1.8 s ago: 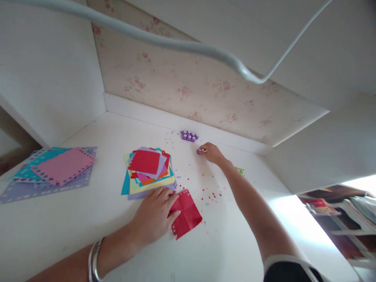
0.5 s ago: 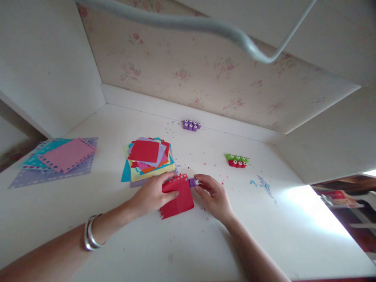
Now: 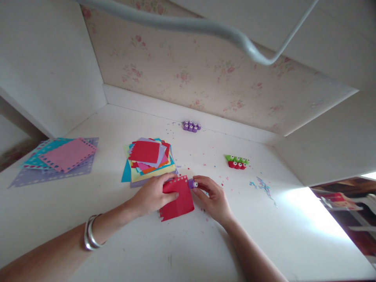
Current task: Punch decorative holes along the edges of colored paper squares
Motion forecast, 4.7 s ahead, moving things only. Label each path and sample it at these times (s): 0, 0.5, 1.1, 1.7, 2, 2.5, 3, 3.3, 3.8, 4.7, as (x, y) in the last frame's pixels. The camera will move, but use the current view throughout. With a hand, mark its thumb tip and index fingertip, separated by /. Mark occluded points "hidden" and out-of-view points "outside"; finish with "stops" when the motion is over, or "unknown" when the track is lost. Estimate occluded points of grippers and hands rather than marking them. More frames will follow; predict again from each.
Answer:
red paper square with punched edges: (177, 197) (175, 200) (174, 200) (177, 210) (183, 210) (183, 209) (184, 209) (184, 210) (185, 211) (186, 206)
small purple craft punch: (192, 183) (190, 186) (188, 190) (184, 192) (180, 191) (179, 194) (181, 194) (182, 194) (185, 196) (202, 190)
left hand: (178, 193)/(178, 175) (179, 188)/(179, 178) (179, 192)/(178, 177) (179, 199)/(182, 188) (185, 232)/(187, 216) (182, 232)/(186, 215) (183, 232)/(187, 216) (183, 232)/(187, 218) (184, 234)/(190, 220) (186, 230)/(193, 217)
right hand: (195, 189)/(193, 182) (194, 190)/(191, 184) (192, 195)/(189, 189) (192, 191)/(187, 184) (186, 192)/(182, 189) (188, 193)/(184, 192) (187, 193)/(186, 191) (187, 194)/(187, 191) (189, 195)/(187, 191) (202, 191)/(200, 187)

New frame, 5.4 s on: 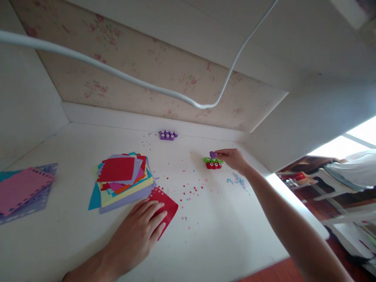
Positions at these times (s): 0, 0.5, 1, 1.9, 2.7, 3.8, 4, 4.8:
red paper square with punched edges: (163, 208) (163, 207) (161, 208) (154, 213) (151, 203) (152, 206) (152, 207) (154, 212)
small purple craft punch: (213, 154) (204, 155) stops
small purple craft punch: (172, 137) (172, 137) (172, 137) (172, 157) (171, 190) (170, 194) (169, 196) (164, 200)
left hand: (160, 224)/(170, 214) (162, 224)/(170, 214) (161, 224)/(168, 214) (148, 207)/(151, 191) (150, 195)/(152, 188) (153, 202)/(154, 190) (153, 203)/(155, 190) (154, 214)/(158, 206)
right hand: (216, 156)/(214, 154) (208, 152)/(205, 153) (179, 139)/(177, 135) (173, 160)/(169, 156) (174, 194)/(171, 186) (173, 197)/(167, 192) (173, 198)/(166, 193) (170, 194)/(165, 191)

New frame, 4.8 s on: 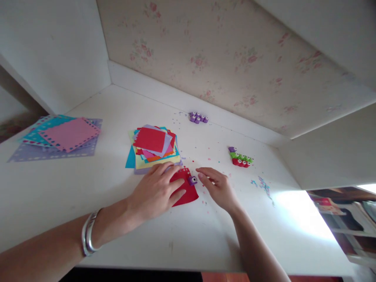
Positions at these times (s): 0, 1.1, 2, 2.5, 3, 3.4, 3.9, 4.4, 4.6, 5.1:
small purple craft punch: (193, 180) (190, 181) (200, 182) (210, 178) (244, 146) (237, 150) stops
small purple craft punch: (197, 120) (197, 120) (197, 120) (197, 120) (197, 120) (197, 120) (197, 120) (200, 130) (200, 138) (198, 171)
left hand: (184, 191)/(187, 184) (183, 208)/(185, 197) (185, 208)/(189, 198) (185, 206)/(190, 197) (186, 204)/(192, 195) (184, 205)/(191, 195) (183, 198)/(190, 193) (181, 190)/(182, 172) (179, 191)/(184, 172) (182, 184)/(186, 181)
right hand: (200, 177)/(195, 173) (191, 179)/(190, 177) (202, 179)/(199, 179) (216, 178)/(211, 178) (249, 147)/(245, 146) (244, 147)/(240, 145) (207, 123)/(202, 118) (200, 131)/(199, 130) (201, 139)/(201, 137) (203, 175)/(201, 168)

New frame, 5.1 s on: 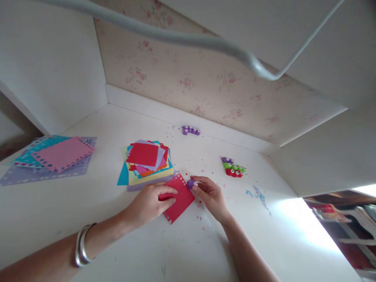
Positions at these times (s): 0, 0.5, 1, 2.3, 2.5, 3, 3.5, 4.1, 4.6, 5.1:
small purple craft punch: (191, 184) (191, 183) (190, 185) (183, 192) (182, 191) (181, 192) (181, 190) (180, 190) (180, 188) (196, 196)
left hand: (174, 199)/(178, 195) (175, 202)/(177, 196) (175, 201)/(177, 195) (177, 227)/(182, 209) (177, 226)/(182, 208) (177, 225)/(182, 209) (176, 224)/(181, 208) stops
right hand: (194, 188)/(193, 181) (192, 188)/(192, 180) (192, 190)/(191, 182) (186, 187)/(186, 190) (183, 179)/(195, 190) (182, 185)/(199, 193) (184, 190)/(202, 185) (184, 193)/(199, 192) (183, 194)/(197, 192) (197, 191)/(202, 189)

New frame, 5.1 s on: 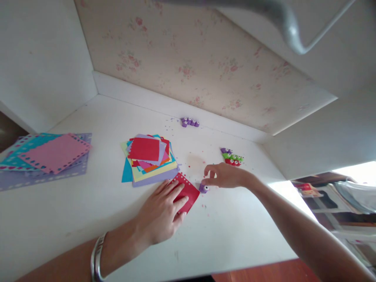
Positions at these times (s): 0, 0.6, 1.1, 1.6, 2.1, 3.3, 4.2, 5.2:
small purple craft punch: (203, 188) (230, 153) (232, 152) stops
small purple craft punch: (184, 124) (184, 124) (184, 124) (184, 124) (185, 129) (196, 183) (195, 186) (193, 192)
left hand: (186, 212)/(190, 199) (185, 211)/(193, 197) (186, 211)/(193, 196) (184, 211)/(192, 196) (181, 206)/(190, 196) (181, 192)/(185, 179) (181, 191)/(182, 183) (182, 194)/(184, 185)
right hand: (203, 183)/(207, 180) (234, 154)/(231, 153) (236, 151)/(235, 153) (208, 129)/(205, 128) (187, 127)/(184, 127) (201, 186)/(199, 178) (200, 191)/(198, 184) (196, 196)/(192, 190)

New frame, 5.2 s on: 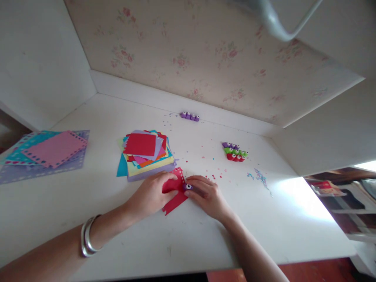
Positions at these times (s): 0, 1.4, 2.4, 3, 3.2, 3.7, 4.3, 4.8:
red paper square with punched edges: (175, 191) (177, 195) (178, 194) (182, 192) (182, 193) (182, 192) (180, 191) (177, 190)
small purple craft punch: (187, 187) (184, 188) (200, 184) (238, 155) (251, 144) (241, 147) hidden hidden
small purple craft punch: (197, 118) (197, 118) (197, 118) (197, 118) (197, 118) (197, 118) (197, 118) (197, 129)
left hand: (175, 189)/(178, 180) (177, 197)/(178, 181) (175, 194)/(180, 182) (174, 188)/(179, 179) (174, 188)/(179, 179) (173, 189)/(179, 179) (170, 189)/(179, 179) (169, 187)/(178, 177)
right hand: (189, 191)/(185, 185) (185, 188)/(185, 186) (204, 182)/(201, 181) (245, 156)/(240, 154) (257, 144)/(252, 144) (248, 141)/(243, 140) (204, 121)/(200, 115) (197, 129)/(195, 128)

